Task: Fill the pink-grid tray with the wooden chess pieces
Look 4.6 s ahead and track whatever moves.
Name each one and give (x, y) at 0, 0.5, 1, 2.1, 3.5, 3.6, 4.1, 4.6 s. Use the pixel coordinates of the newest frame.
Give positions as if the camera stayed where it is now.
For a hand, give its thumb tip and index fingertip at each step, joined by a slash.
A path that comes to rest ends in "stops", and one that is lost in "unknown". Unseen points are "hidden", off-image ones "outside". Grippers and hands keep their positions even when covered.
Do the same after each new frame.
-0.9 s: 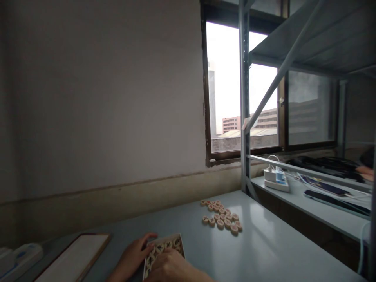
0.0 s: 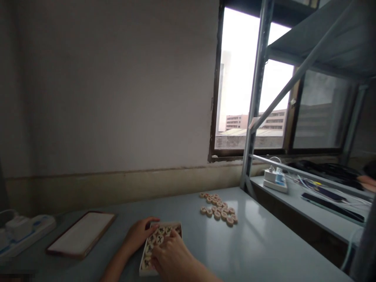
round wooden chess piece: (147, 264) (149, 251) stops
round wooden chess piece: (209, 212) (209, 212) (210, 215) (164, 238) (158, 246) stops
round wooden chess piece: (203, 210) (203, 210) (203, 210) (203, 210) (203, 210) (203, 210) (200, 211) (193, 215)
left hand: (158, 226)/(160, 222) (157, 223)/(156, 222) (155, 218)/(153, 218) (153, 218)/(154, 219) (154, 217)/(154, 219) (153, 217)/(154, 219) (153, 220)/(154, 220) (151, 222)/(154, 221)
right hand: (152, 264)/(157, 258) (184, 214)/(185, 217) (209, 212)/(209, 208) (164, 254)/(160, 239) (162, 250)/(161, 252) (161, 251)/(161, 252) (195, 215)/(193, 207) (187, 221)/(185, 216)

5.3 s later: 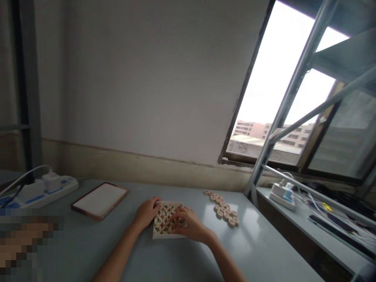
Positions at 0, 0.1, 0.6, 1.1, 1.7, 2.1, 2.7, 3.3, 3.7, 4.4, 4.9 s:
round wooden chess piece: (174, 222) (178, 221) (179, 217) (182, 219) (175, 223) (174, 227) stops
round wooden chess piece: (206, 192) (206, 192) (206, 192) (206, 192) (206, 192) (206, 192) (206, 192) (204, 195) (203, 196) (203, 214) (184, 223)
right hand: (174, 231)/(172, 221) (177, 220)/(176, 217) (178, 212)/(180, 220) (181, 213)/(183, 216) (176, 230)/(175, 224) (176, 225)/(179, 228) (176, 222)/(177, 223) (201, 203)/(203, 194) (202, 198)/(202, 193) (203, 214)/(201, 213) (182, 227)/(183, 221)

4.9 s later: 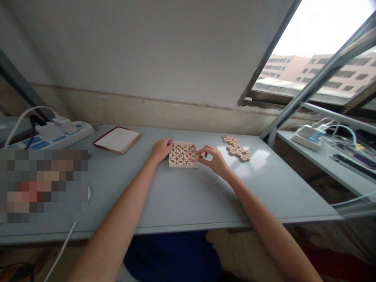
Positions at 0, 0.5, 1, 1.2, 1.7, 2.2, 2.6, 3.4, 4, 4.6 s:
round wooden chess piece: (224, 136) (224, 136) (224, 136) (224, 136) (224, 136) (224, 136) (224, 136) (224, 131) (214, 140) (182, 147)
left hand: (172, 143)/(173, 142) (173, 143)/(173, 142) (173, 142)/(172, 139) (173, 142)/(172, 137) (173, 141)/(168, 133) (173, 141)/(174, 142) (176, 143)/(175, 141) (179, 143)/(176, 144) stops
right hand: (195, 159)/(195, 155) (192, 161)/(192, 159) (197, 159)/(195, 161) (205, 151)/(202, 146) (232, 152)/(232, 150) (230, 152)/(232, 150) (229, 153)/(229, 150) (221, 136)/(220, 129) (212, 140)/(214, 139) (183, 150)/(183, 144)

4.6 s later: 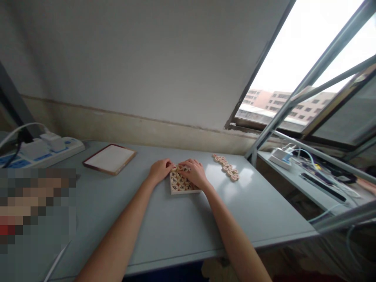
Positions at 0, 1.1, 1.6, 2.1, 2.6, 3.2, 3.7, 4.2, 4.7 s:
round wooden chess piece: (215, 157) (214, 157) (216, 159) (208, 165) (193, 165) (187, 168) (181, 168) stops
round wooden chess piece: hidden hidden hidden hidden (219, 162) (219, 162) (219, 162) (217, 163) (211, 164)
right hand: (180, 172)/(180, 165) (214, 161)/(211, 157) (218, 163)/(211, 159) (207, 165)/(205, 164) (192, 168)/(191, 164) (188, 171)/(186, 166) (191, 169)/(190, 164) (222, 164)/(219, 162) (212, 164)/(211, 161)

